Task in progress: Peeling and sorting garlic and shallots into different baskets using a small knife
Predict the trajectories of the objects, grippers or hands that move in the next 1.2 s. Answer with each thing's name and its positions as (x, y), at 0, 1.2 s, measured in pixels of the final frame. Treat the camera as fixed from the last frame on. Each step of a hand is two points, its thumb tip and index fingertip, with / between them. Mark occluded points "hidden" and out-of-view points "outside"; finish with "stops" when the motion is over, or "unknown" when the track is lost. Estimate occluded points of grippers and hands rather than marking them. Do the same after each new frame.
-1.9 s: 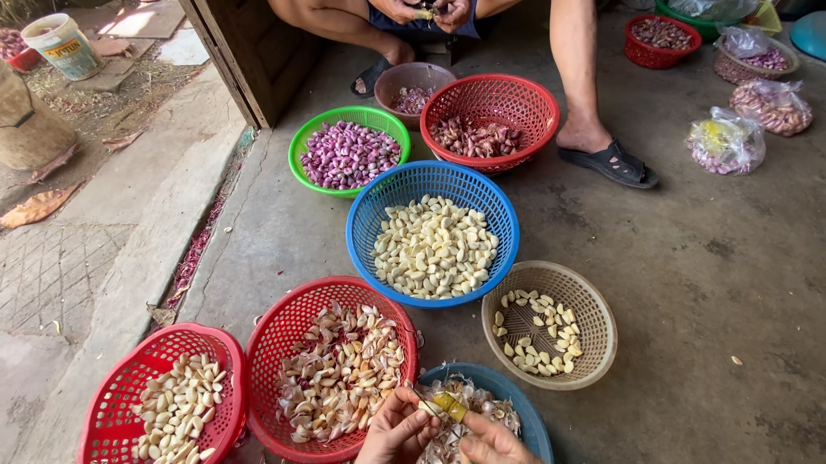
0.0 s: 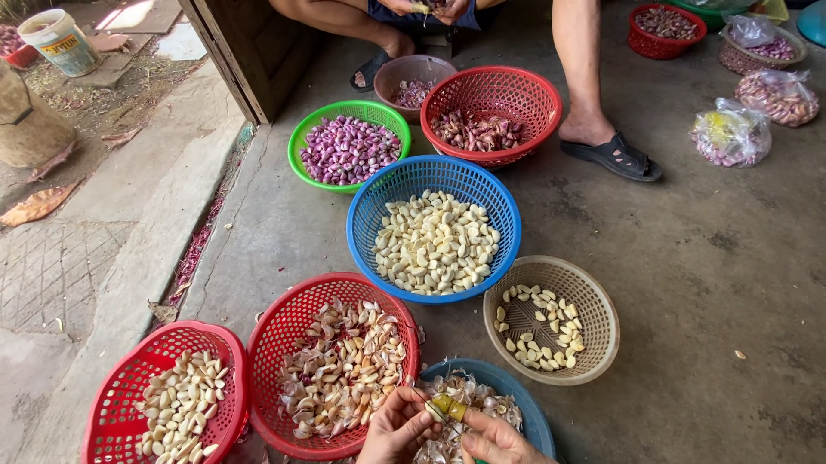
small knife with green handle: (445, 418) (478, 426)
right hand: (465, 439)/(441, 407) (474, 416)/(453, 398)

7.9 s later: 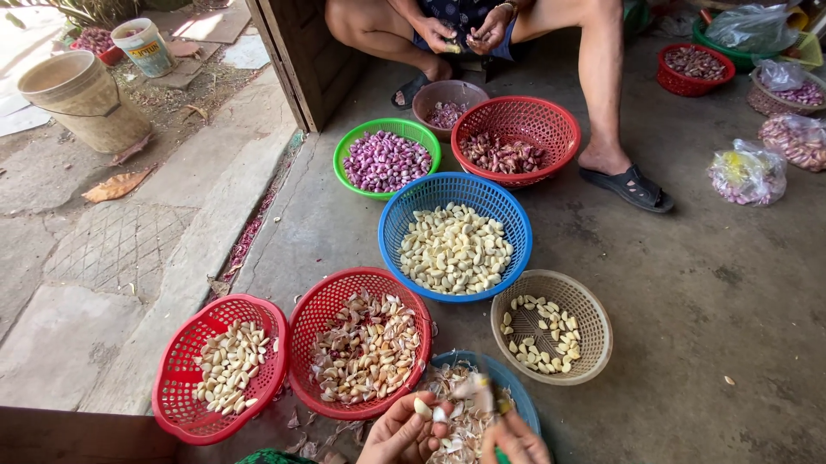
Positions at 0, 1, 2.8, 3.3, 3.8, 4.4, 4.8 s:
small knife with green handle: (493, 423) (485, 426) hidden hidden hidden (478, 428) (443, 422)
left hand: (421, 417)/(432, 394) (385, 374)/(368, 376) (440, 424)/(437, 406) (431, 429)/(438, 399) (430, 430)/(426, 414) (416, 421)/(420, 406) (425, 428)/(426, 405)
right hand: (509, 434)/(509, 409) (481, 446)/(490, 426) unknown

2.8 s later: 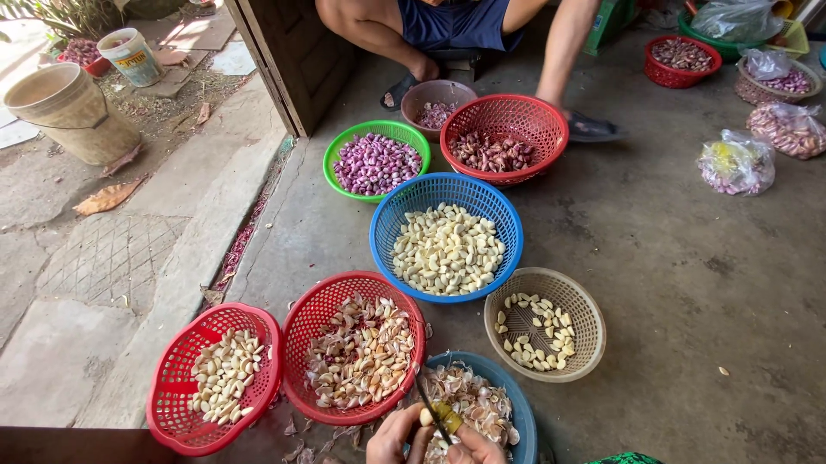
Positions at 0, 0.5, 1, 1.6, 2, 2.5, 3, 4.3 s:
small knife with green handle: hidden hidden hidden (471, 425) (438, 420) (428, 438) (448, 409) (447, 409)
left hand: (432, 423)/(429, 405) (424, 428)/(431, 398) (424, 429)/(421, 414) (410, 421)/(415, 406) (419, 427)/(420, 405) (421, 431)/(418, 419) (428, 435)/(426, 419) (431, 435)/(425, 402)

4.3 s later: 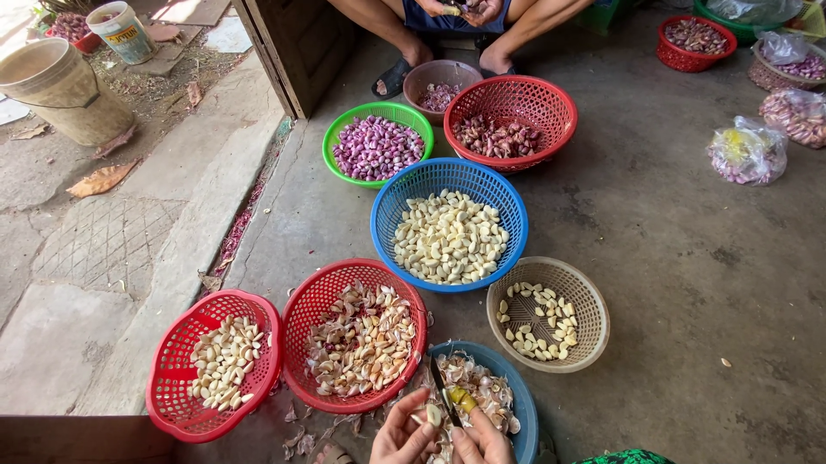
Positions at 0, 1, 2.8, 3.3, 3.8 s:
small knife with green handle: (447, 401) (480, 403) (431, 418) (476, 423) hidden
left hand: (431, 427)/(425, 394) (454, 397)/(455, 402) (429, 425)/(430, 416) (419, 428)/(413, 408) (419, 429)/(417, 405)
right hand: (453, 431)/(462, 402) (482, 419)/(475, 400) (443, 447)/(447, 423) (475, 427)/(466, 395) unknown

